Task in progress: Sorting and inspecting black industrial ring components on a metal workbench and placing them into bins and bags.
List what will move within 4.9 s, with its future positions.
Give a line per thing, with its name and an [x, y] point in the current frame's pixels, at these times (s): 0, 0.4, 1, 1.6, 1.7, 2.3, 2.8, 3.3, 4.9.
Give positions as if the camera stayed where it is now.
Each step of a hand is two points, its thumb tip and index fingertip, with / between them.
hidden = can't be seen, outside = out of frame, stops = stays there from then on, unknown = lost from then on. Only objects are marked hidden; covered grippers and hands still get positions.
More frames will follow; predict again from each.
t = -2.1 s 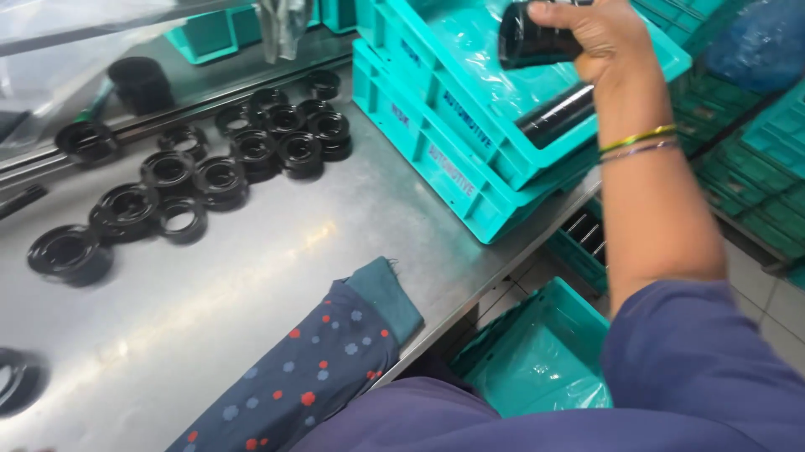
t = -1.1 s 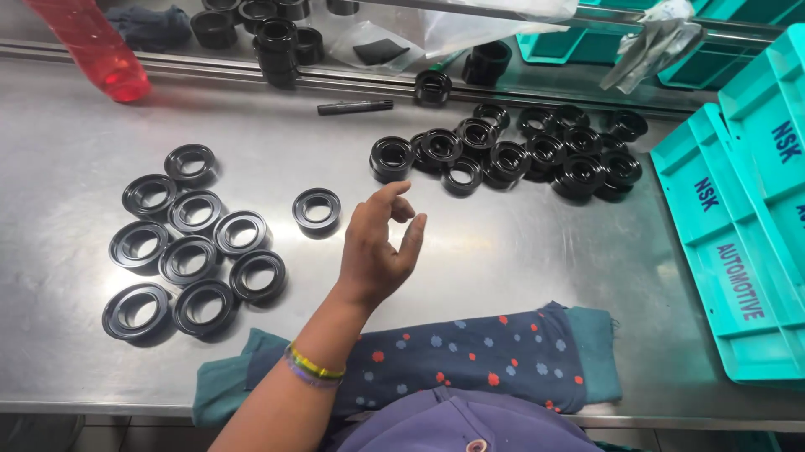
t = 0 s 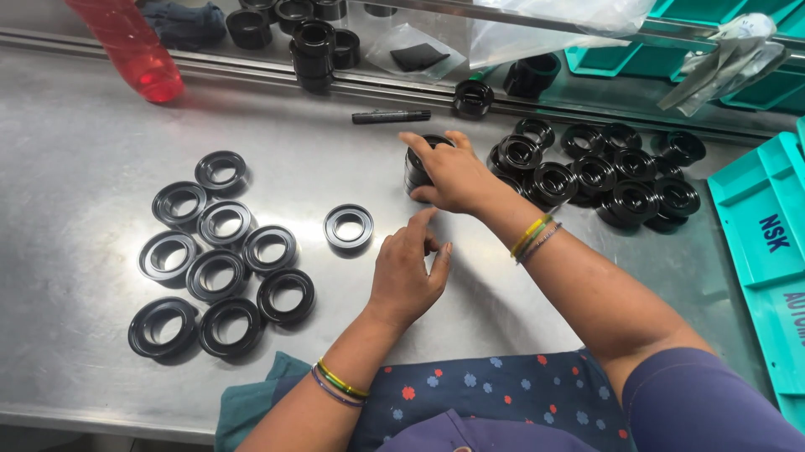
stack of black rings: [425, 163] [437, 194] [586, 278] outside outside outside stops
stack of black rings: [552, 185] [552, 185] [552, 185] [552, 185] [552, 185] [552, 185] [511, 197] [472, 195] outside
left hand: [449, 250]/[436, 214] [425, 244]/[416, 219] [388, 224]/[381, 211] [372, 231]/[371, 235] [381, 233]/[379, 238] [400, 242]/[391, 220] stops
right hand: [417, 194]/[404, 140] [429, 217]/[407, 185] [606, 266]/[604, 235] outside outside outside [504, 222]/[503, 174] [466, 211]/[463, 173] outside

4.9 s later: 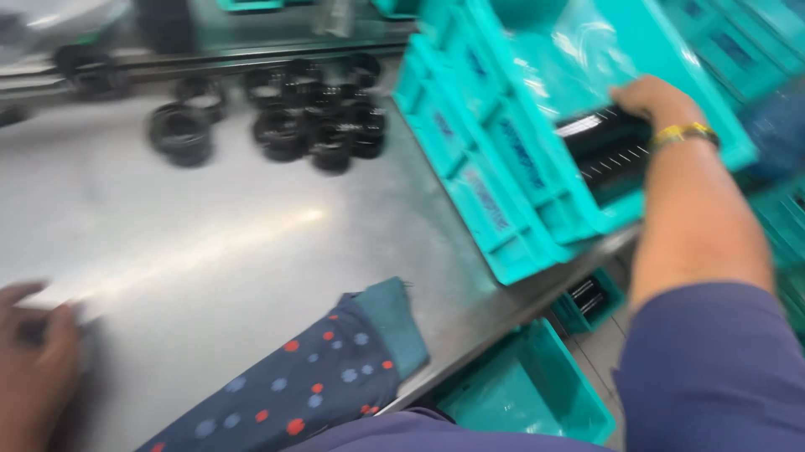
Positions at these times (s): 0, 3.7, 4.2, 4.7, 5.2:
stack of black rings: [180, 133] [648, 110] [639, 136] [641, 130] [641, 130]
right hand: [617, 92]/[635, 92] [645, 114]/[669, 93] [647, 119]/[658, 115] [465, 304]/[472, 304] [334, 372]/[341, 361]

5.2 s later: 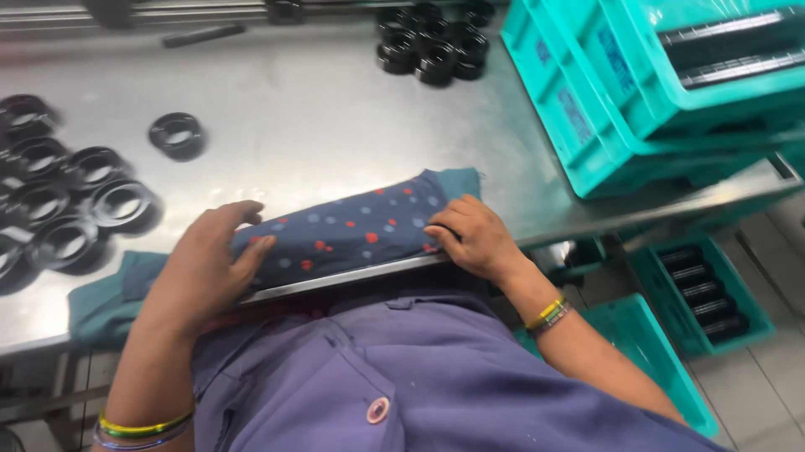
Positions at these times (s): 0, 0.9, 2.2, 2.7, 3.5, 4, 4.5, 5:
stack of black rings: [435, 65] [435, 65] hidden hidden [415, 101] [435, 114] outside [684, 16]
left hand: [269, 243]/[256, 209] [293, 228]/[286, 195] [277, 211]/[275, 202] [278, 211]/[278, 204] [264, 196]/[257, 188] unknown

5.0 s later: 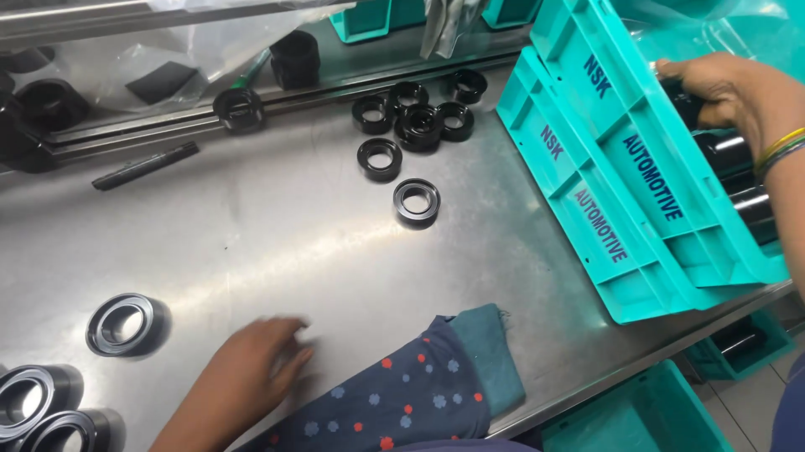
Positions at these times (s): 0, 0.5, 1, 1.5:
stack of black rings: [419, 127] [419, 127] [424, 160] [377, 209]
left hand: [303, 355]/[302, 324] [310, 310]/[304, 298] [342, 324]/[339, 309] [337, 329]/[334, 313]

